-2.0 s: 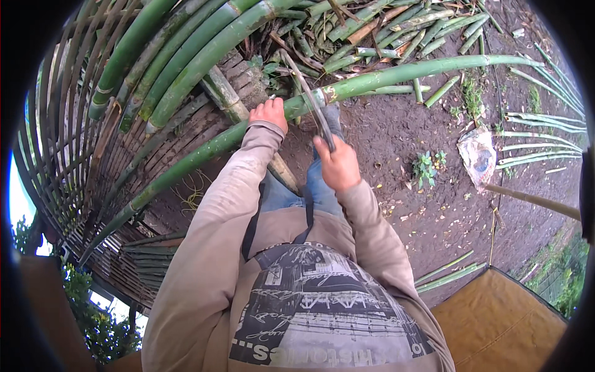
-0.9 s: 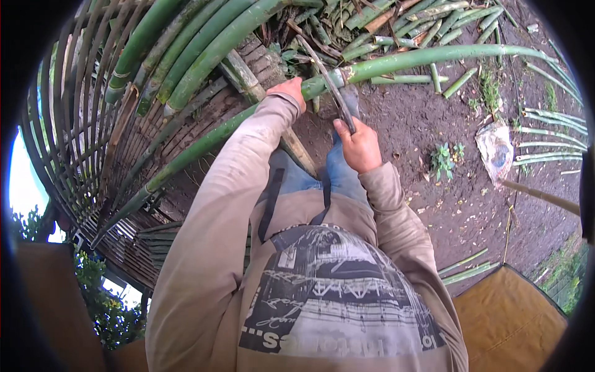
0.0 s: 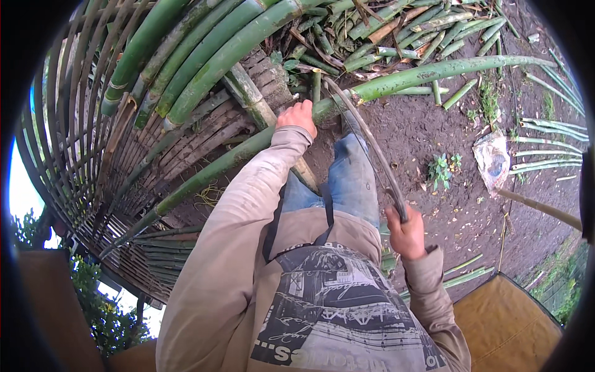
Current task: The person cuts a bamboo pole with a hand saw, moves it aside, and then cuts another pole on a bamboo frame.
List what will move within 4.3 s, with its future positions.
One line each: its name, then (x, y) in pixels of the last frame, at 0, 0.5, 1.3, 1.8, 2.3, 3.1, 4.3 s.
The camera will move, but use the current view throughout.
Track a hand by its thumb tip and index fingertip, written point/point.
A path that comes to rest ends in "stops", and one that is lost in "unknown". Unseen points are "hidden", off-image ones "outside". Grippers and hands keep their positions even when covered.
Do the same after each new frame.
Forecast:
metal bow saw: (370, 144) (363, 138) (336, 88) (341, 96) (340, 79) (344, 80) (343, 95)
thick green bamboo pole: (249, 149) (247, 147) (240, 149) (230, 152) (191, 171) (243, 131) (237, 133)
left hand: (308, 121)/(307, 108) (308, 125)/(306, 107) (311, 125)/(306, 105) (310, 123)/(306, 104) (308, 121)/(309, 112) (303, 103)/(302, 95) (299, 108)/(299, 93)
right hand: (383, 204)/(384, 202) (378, 200)/(380, 198) (345, 129)/(348, 130) (349, 135)/(354, 139) (344, 120)/(348, 125) (349, 125)/(352, 131) (353, 155)/(356, 157)

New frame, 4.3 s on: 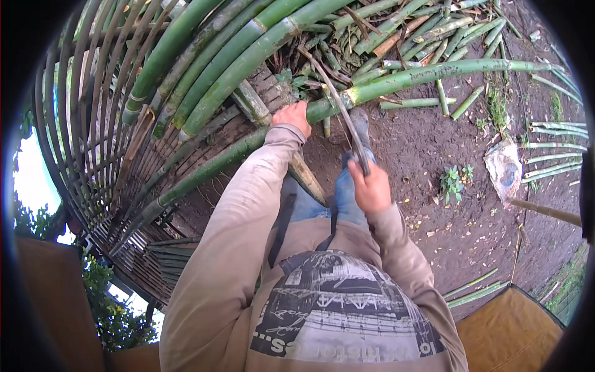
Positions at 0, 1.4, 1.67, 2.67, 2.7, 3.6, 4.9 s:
metal bow saw: (339, 107) (373, 105) (364, 108) (371, 102) (371, 99) (371, 78) hidden
thick green bamboo pole: (246, 146) (197, 186) (196, 176) (176, 261) (179, 269) (253, 279) (282, 300)
left hand: (304, 122)/(303, 108) (301, 159)/(297, 141) (283, 136)/(276, 126) (165, 265)/(168, 256) (163, 275)/(166, 265) (289, 281)/(292, 273) (317, 290)/(320, 294)
right hand: (351, 164)/(354, 166) (389, 121)/(398, 127) (376, 128)/(383, 137) (385, 101)/(397, 120) (387, 98)/(400, 116) (378, 60)/(390, 73) (371, 63)/(387, 79)

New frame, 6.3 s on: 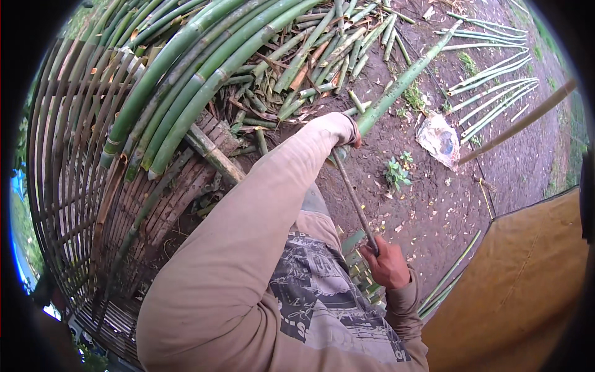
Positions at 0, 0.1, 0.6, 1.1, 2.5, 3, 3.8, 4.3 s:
metal bow saw: (353, 197) (334, 212) (353, 153) (326, 105) (313, 141) (290, 156) (296, 137) (300, 126)
long mottled green bamboo pole: (402, 86) (394, 87) (314, 98) (245, 179) (179, 261) (193, 221) (184, 242) (174, 229)
left hand: (360, 150)/(350, 138) (354, 148)/(345, 136) (209, 210)/(206, 187) (145, 345)/(136, 329) (187, 266)/(183, 250) (236, 193)/(233, 176) (188, 240)/(188, 229) (183, 222)/(175, 212)
right hand: (362, 249)/(373, 248) (346, 249)/(358, 247) (356, 149)/(355, 160) (326, 92)/(323, 99) (312, 129)/(309, 133) (286, 143)/(285, 144) (402, 92)/(399, 97) (302, 116)/(300, 117)

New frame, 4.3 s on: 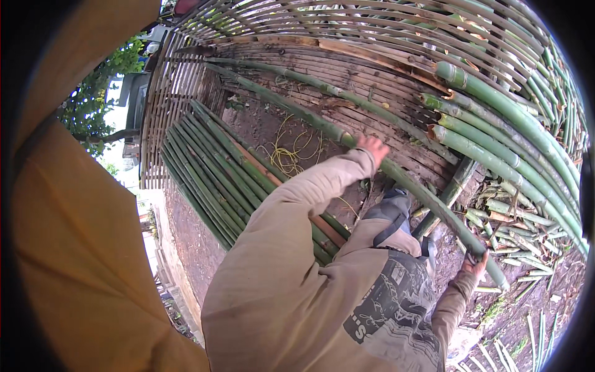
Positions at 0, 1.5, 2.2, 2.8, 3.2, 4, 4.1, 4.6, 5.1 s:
metal bow saw: (479, 249) (451, 202) (473, 246) (474, 250) (480, 231) (471, 242) (479, 230) (470, 242) (473, 240)
long mottled green bamboo pole: (367, 152) (391, 137) (406, 163) (416, 188) (418, 189) (416, 187) (417, 188) (413, 190) (412, 193)
left hand: (379, 162)/(386, 149) (425, 161)/(430, 156) (440, 188)/(444, 185) (444, 217)/(449, 212) (443, 220)/(448, 216) (442, 216)/(447, 209) (445, 217)/(449, 212) (446, 217)/(447, 212) (441, 230)/(447, 221)
right hand: (488, 250)/(484, 246) (426, 229)/(422, 236) (436, 282)/(434, 285) (452, 281)/(446, 285) (459, 255)/(453, 262) (449, 271)/(445, 277) (461, 250)/(456, 257) (451, 267)/(446, 273) (453, 265)/(447, 272)

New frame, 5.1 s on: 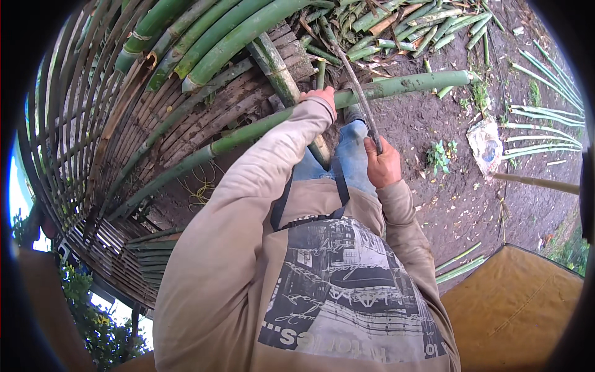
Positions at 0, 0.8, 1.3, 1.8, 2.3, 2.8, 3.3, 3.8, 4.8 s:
metal bow saw: (358, 90) (367, 138) (365, 127) (349, 97) (353, 101) (354, 108) (360, 118) (388, 102) (354, 73)
long mottled green bamboo pole: (265, 125) (265, 127) (264, 128) (296, 110) (265, 128) (262, 130) (263, 128) (244, 141) (196, 183)
left hand: (330, 111)/(326, 97) (320, 105)/(320, 98) (323, 105)/(322, 95) (320, 119)/(322, 107) (321, 108)/(318, 98) (320, 105)/(317, 95) (319, 105)/(317, 97) (322, 106)/(317, 92) (231, 136)/(236, 136)
right hand: (365, 140)/(371, 147) (382, 196)/(385, 199) (376, 183)/(381, 186) (350, 137)/(356, 139) (363, 152)/(369, 156) (365, 168)/(371, 172) (369, 177)/(376, 182) (386, 140)/(389, 146) (358, 71)/(365, 77)

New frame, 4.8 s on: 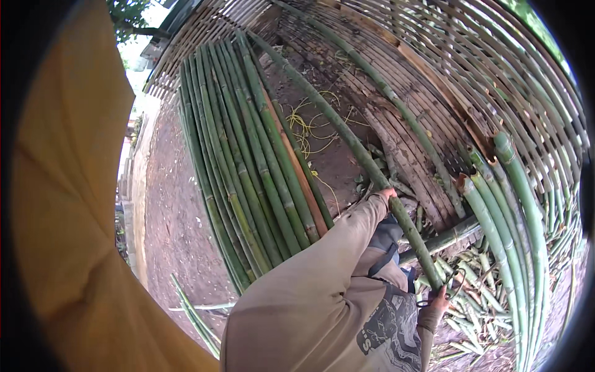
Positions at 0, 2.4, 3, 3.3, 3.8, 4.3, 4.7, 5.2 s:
metal bow saw: (449, 284) (453, 213) (462, 230) stops
left hand: (403, 189)/(397, 189) (332, 197)/(342, 204) (408, 162)/(424, 176) (420, 150)/(431, 168) (401, 148)/(416, 161) (403, 135)/(423, 148) (418, 119)/(461, 139) (431, 161)/(471, 175)
right hand: (450, 285)/(443, 288) (436, 254)/(445, 251) (400, 222)/(411, 216) (421, 208)/(435, 202) (386, 229)/(391, 224) (401, 230)/(404, 225) (410, 220)/(401, 221) (406, 238)/(429, 205)

